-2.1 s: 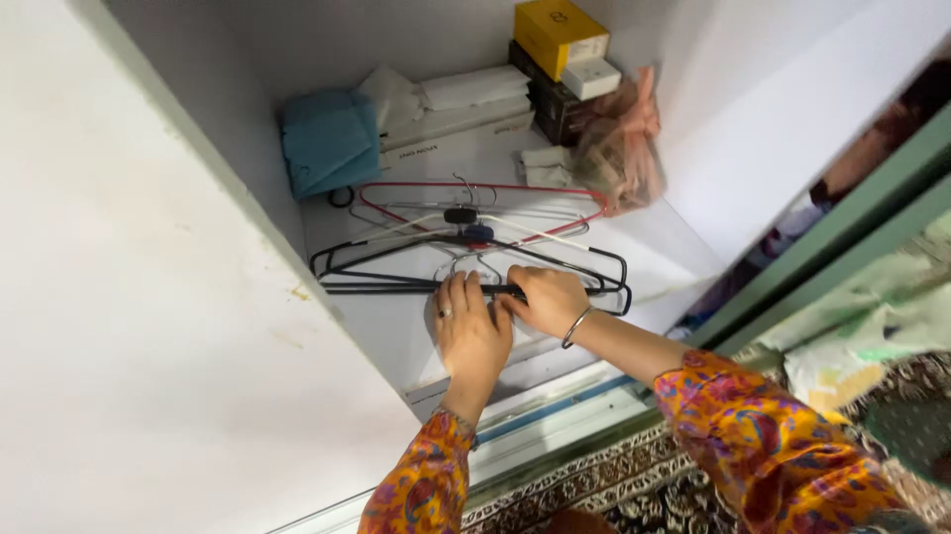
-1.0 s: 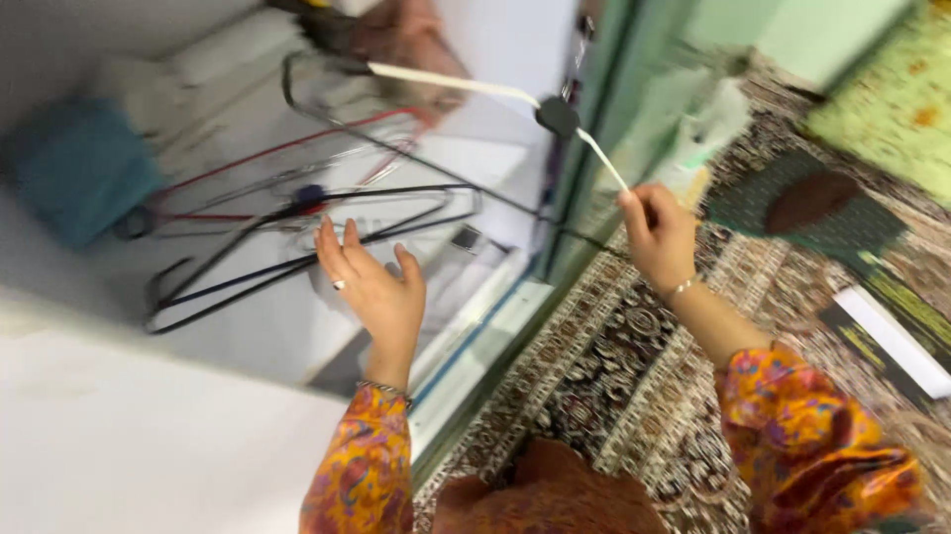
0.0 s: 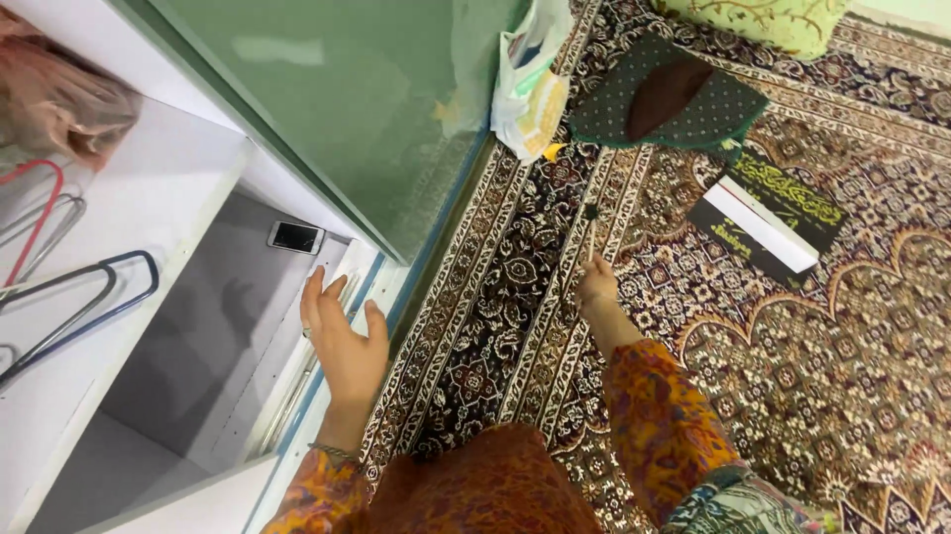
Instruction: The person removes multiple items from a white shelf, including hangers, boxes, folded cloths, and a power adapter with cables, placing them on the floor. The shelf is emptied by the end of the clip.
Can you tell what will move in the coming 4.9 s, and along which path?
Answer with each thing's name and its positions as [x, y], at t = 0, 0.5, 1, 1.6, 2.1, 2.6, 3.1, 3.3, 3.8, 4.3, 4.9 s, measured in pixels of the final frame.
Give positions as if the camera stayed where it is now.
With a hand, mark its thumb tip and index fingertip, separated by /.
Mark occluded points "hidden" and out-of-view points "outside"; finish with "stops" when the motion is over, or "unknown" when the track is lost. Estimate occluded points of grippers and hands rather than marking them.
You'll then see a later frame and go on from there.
black hanger: [52, 323] [52, 323] [52, 323] [7, 331] outside outside outside outside [408, 267] [566, 274] [588, 236]
left hand: [368, 306]/[343, 282] [265, 312]/[235, 294] [52, 332]/outside [67, 328]/outside [64, 323]/outside [104, 312]/[9, 302] [114, 306]/[51, 291] [109, 304]/[54, 287] [112, 303]/[71, 278] [329, 310]/[320, 278] [321, 316]/[315, 292]
right hand: [585, 262]/[588, 254] [538, 277]/[546, 280] [169, 264]/[164, 258] [95, 290]/[95, 276] [7, 277]/[68, 255] [17, 236]/[68, 258] outside/[9, 253] [132, 235]/[154, 269] [486, 369]/[506, 376] [575, 334]/[588, 346] [565, 274]/[595, 263]

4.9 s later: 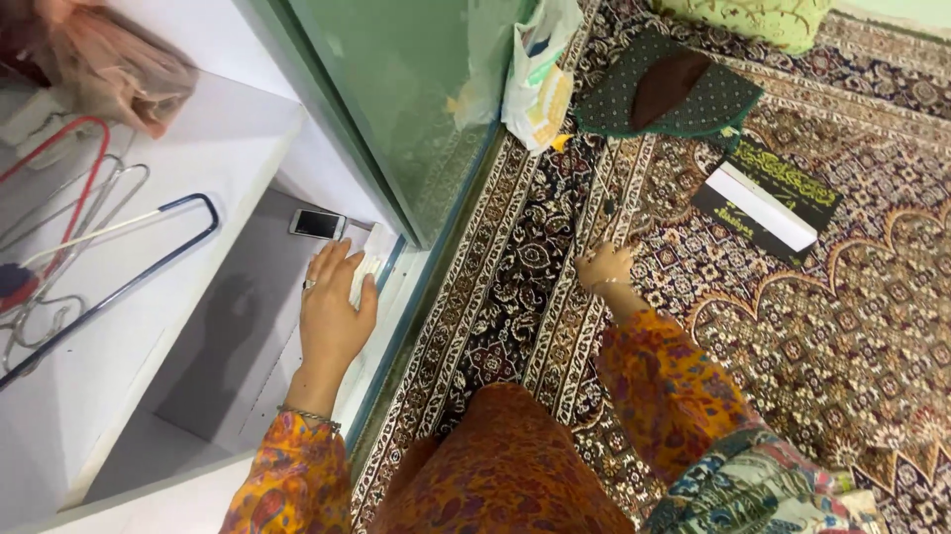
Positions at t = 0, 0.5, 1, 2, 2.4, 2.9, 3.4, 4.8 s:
blue and white hanger: [59, 289] [59, 289] [29, 292] outside outside [236, 222] [531, 268] [571, 215]
left hand: [367, 277]/[361, 256] [172, 272]/[136, 249] [129, 289]/[99, 269] [126, 287]/[17, 272] [125, 284]/[14, 272] [119, 280]/[32, 270] [259, 237]/[215, 198] [273, 251]/[214, 192]
right hand: [578, 257]/[605, 247] [414, 242]/[414, 236] [154, 257]/[116, 220] [125, 252]/[111, 223] [119, 220]/[110, 207] [382, 291]/[376, 235] [572, 352]/[588, 330] [530, 277]/[545, 273]

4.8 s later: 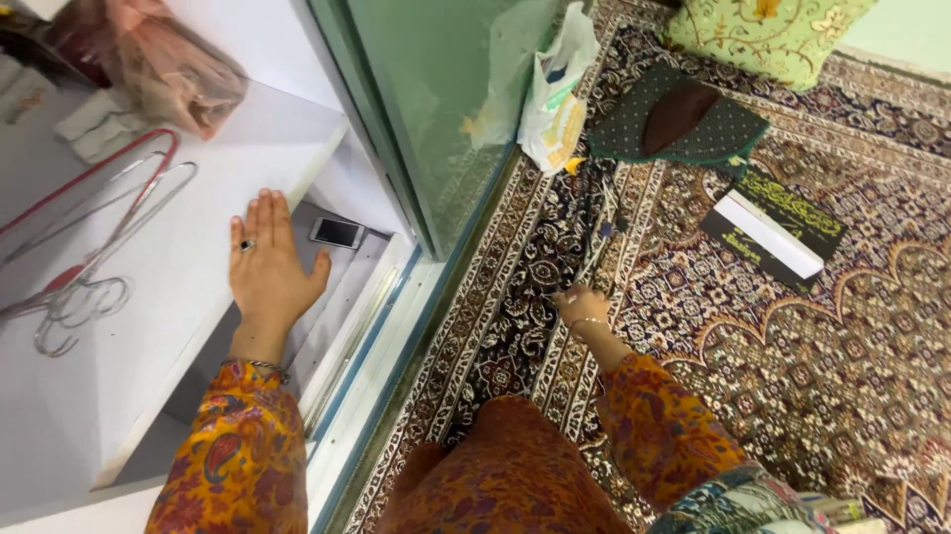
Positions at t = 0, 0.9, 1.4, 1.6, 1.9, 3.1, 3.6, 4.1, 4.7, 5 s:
red hanger: [74, 223] [74, 223] [74, 223] [74, 223] [40, 234] [3, 209] outside outside [260, 152] [378, 241]
left hand: [322, 251]/[274, 191] [224, 245]/[188, 223] [224, 245]/[186, 228] [222, 245]/[183, 227] [224, 245]/[185, 228] [221, 243]/[184, 227] [223, 242]/[187, 225] [224, 244]/[188, 226] [232, 245]/[192, 224] [225, 250]/[190, 228]
right hand: [555, 296]/[570, 293] [194, 226]/[185, 220] [183, 201]/[156, 185] [172, 212]/[167, 202] [136, 225]/[139, 217] [170, 226]/[172, 166] [178, 209]/[187, 177] [167, 201]/[199, 171] [367, 255]/[399, 223] [475, 321]/[487, 288]

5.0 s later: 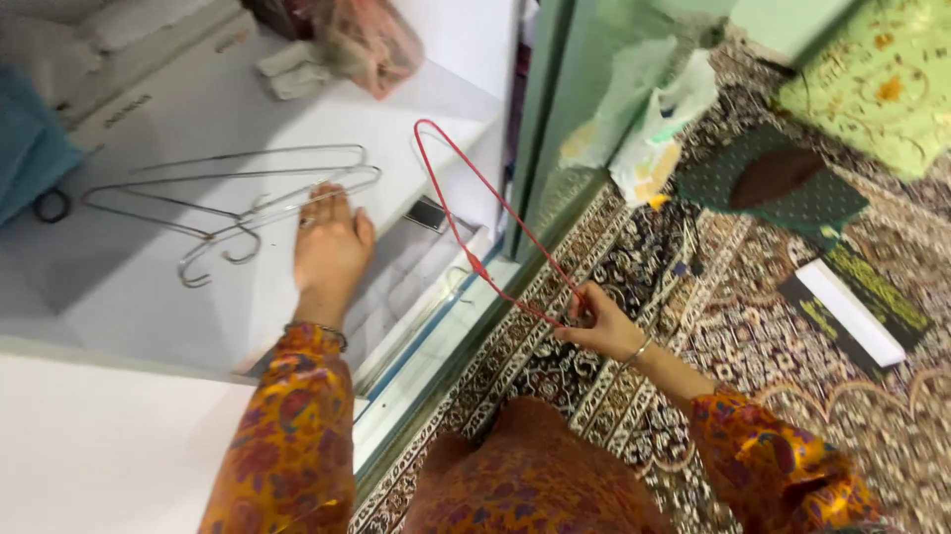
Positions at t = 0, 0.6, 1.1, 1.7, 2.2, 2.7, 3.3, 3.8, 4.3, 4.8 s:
red hanger: [493, 237] [659, 323] [685, 264] [653, 266] stops
silver wire hanger: [245, 178] [245, 178] [245, 178] [245, 178] [248, 182] [237, 179] [243, 122] [334, 137] [464, 188] [611, 307]
right hand: [559, 333]/[576, 306] [660, 402]/[687, 400] [664, 314]/[733, 324] [487, 233]/[486, 228] [347, 171]/[337, 171] [334, 174]/[337, 161] [322, 142]/[330, 130] [424, 189]/[436, 188] [550, 274]/[556, 277] [625, 343]/[635, 344]

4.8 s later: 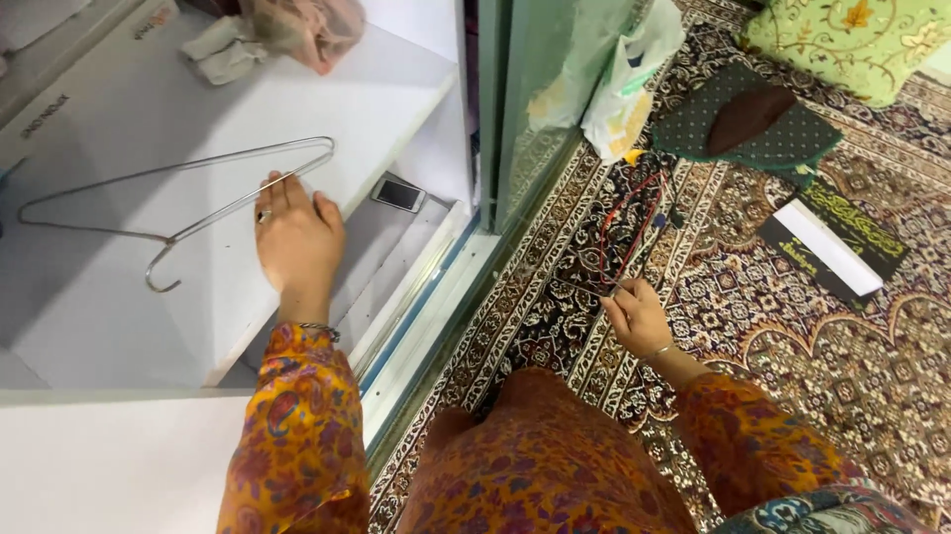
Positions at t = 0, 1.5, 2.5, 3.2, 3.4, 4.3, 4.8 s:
silver wire hanger: [175, 193] [175, 193] [219, 177] [482, 151] [575, 196] [667, 227] [654, 222]
right hand: [604, 302]/[613, 302] [486, 234]/[484, 228] [323, 172]/[337, 170] [591, 198]/[597, 229] [667, 240]/[657, 274] [695, 261]/[698, 270] [604, 270]/[642, 253]

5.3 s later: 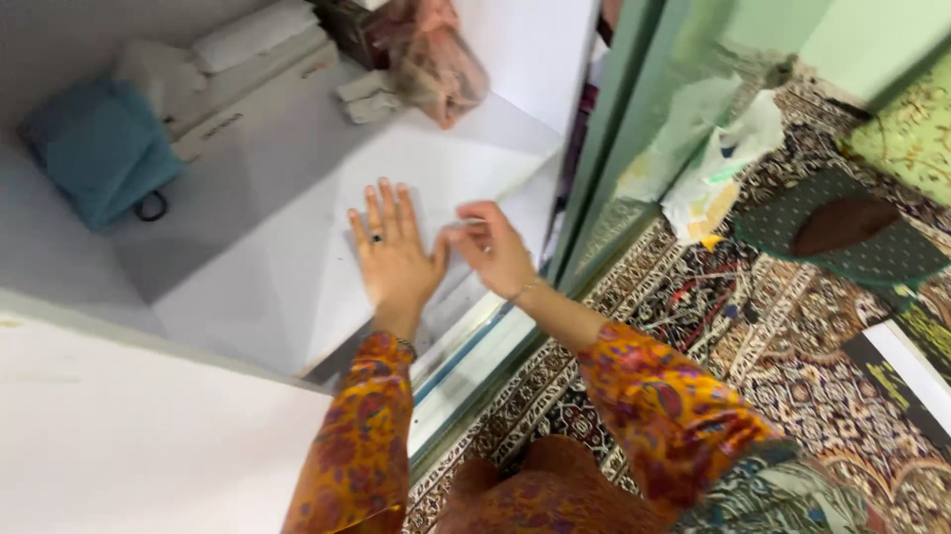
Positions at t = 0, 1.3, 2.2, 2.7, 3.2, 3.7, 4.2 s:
pink plastic bag: [437, 68] [437, 68] [439, 77] [446, 90] [496, 134] [613, 238] [650, 347]
left hand: [440, 231]/[397, 189] [461, 241]/[404, 191] [462, 238]/[407, 194] [462, 241]/[407, 198] [461, 237]/[409, 193] [459, 243]/[409, 201] [460, 246]/[409, 210]
right hand: [454, 240]/[462, 212] [456, 100]/[507, 73] [459, 110]/[479, 104] [471, 104]/[473, 116] [513, 121]/[512, 121] [646, 221]/[635, 221] [653, 338]/[657, 341]

